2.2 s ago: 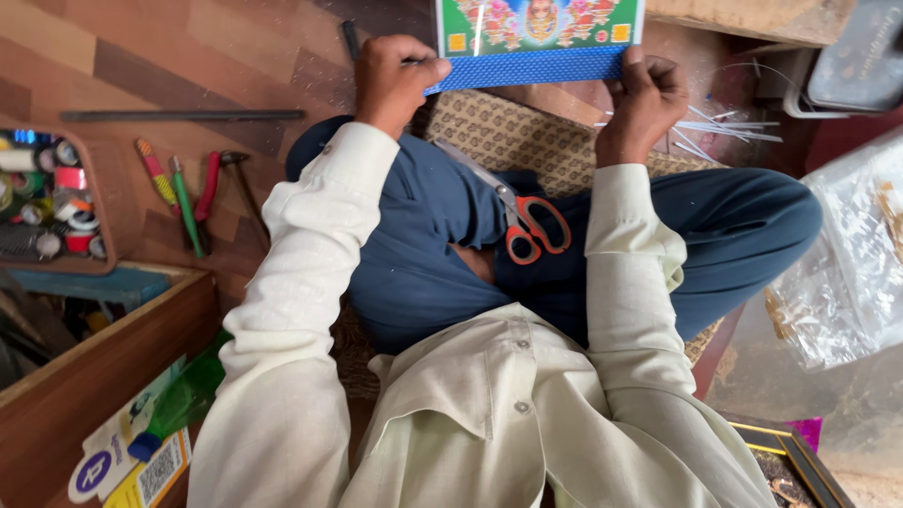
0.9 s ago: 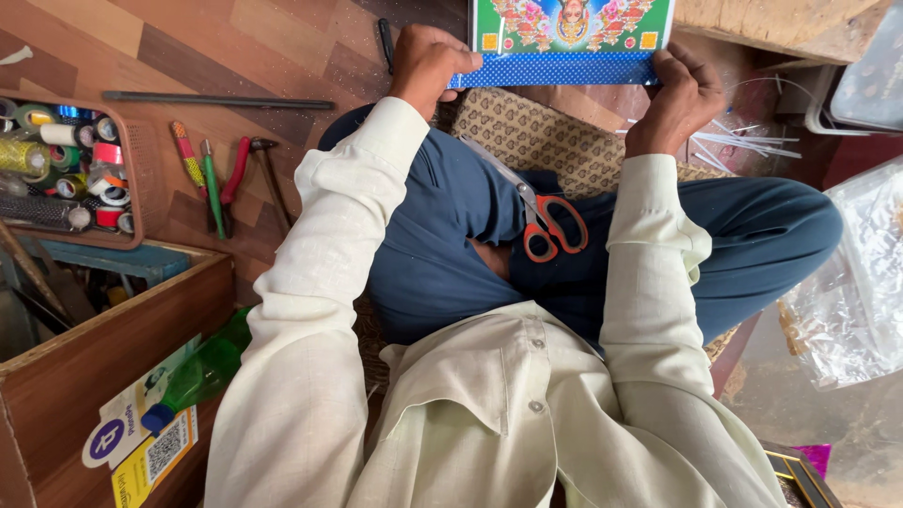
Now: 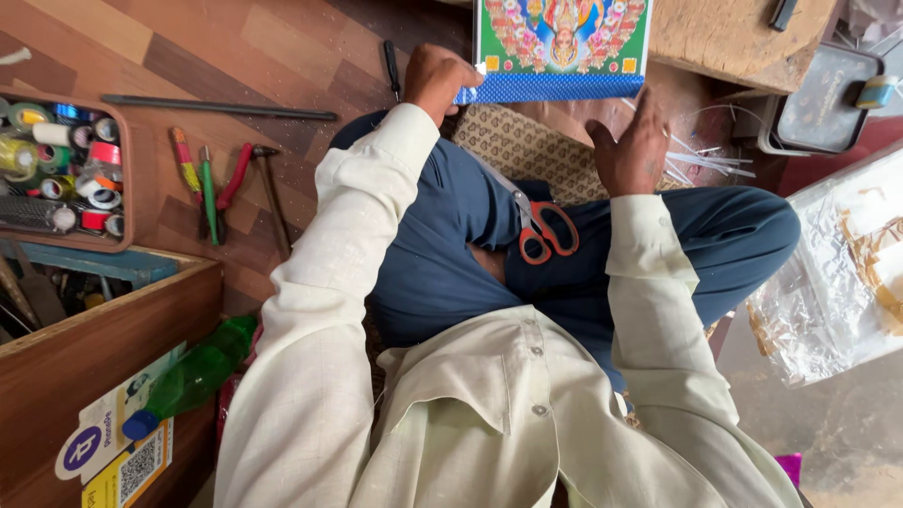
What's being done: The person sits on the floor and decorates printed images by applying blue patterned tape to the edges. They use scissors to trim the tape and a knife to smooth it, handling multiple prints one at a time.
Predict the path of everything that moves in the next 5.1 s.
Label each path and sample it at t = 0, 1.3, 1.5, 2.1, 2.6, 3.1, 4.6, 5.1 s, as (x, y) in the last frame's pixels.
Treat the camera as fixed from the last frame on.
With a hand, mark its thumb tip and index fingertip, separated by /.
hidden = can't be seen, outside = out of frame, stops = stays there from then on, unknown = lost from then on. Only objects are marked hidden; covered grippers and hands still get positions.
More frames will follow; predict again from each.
colorful deity print: (562, 40) (558, 23) (556, 28) (559, 38) (559, 41) (560, 39) (561, 6) outside
orange-handled scissors: (525, 209) (502, 198) (484, 177) (479, 152) (479, 150) (486, 150) (523, 240) (523, 240)
roll of blue dotted tape: (460, 96) (453, 101) (452, 102) (453, 100) (452, 102) (449, 103) hidden outside
right hand: (590, 127)/(651, 81) (516, 206)/(488, 213) (501, 183)/(472, 192) (486, 156)/(468, 168) (478, 154)/(465, 160) (492, 155)/(470, 166) (561, 56)/(565, 44) (600, 76)/(616, 50)

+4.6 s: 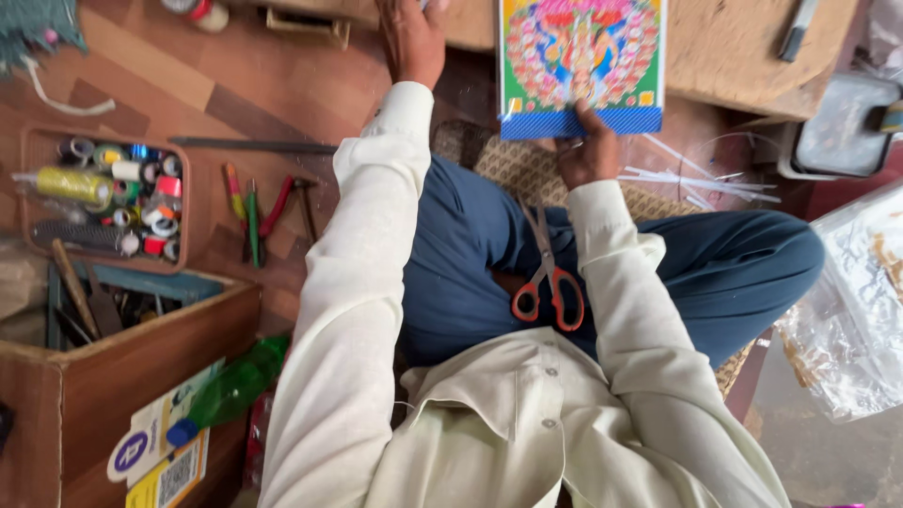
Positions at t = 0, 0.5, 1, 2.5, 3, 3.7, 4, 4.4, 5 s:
colorful deity print: (581, 49) (598, 36) (626, 52) (627, 102) (607, 100) (608, 94) (631, 94) (630, 94) (615, 95)
right hand: (582, 94)/(586, 83) (620, 111)/(635, 87) (720, 71)/(730, 48) (737, 78)/(758, 70) (638, 70)/(651, 56) (652, 62)/(670, 31) (712, 74)/(719, 73) (715, 68)/(730, 49) (655, 82)/(644, 68)

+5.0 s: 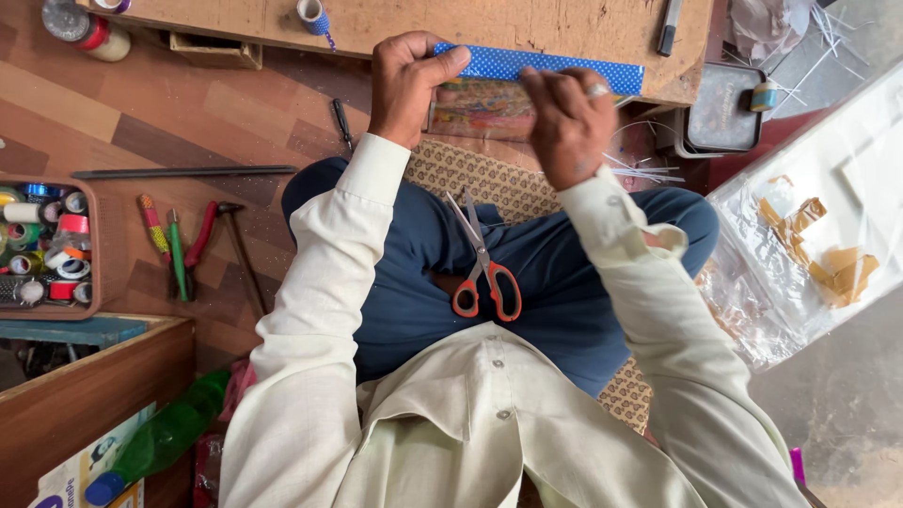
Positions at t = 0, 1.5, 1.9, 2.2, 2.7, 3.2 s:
colorful deity print: (511, 93) (530, 90) (527, 102) stops
flat metal knife: (670, 23) (623, 114) (577, 155) (570, 153) (569, 152) (567, 129)
left hand: (460, 53)/(461, 61) (461, 53)/(461, 64) (464, 72)/(464, 85) (464, 75)/(464, 84) (463, 75)/(463, 86) (467, 73)/(464, 91)
right hand: (541, 78)/(528, 66) (631, 172)/(646, 145) (592, 193)/(606, 166) (585, 193)/(595, 167) (587, 192)/(596, 166) (587, 162)/(594, 134)

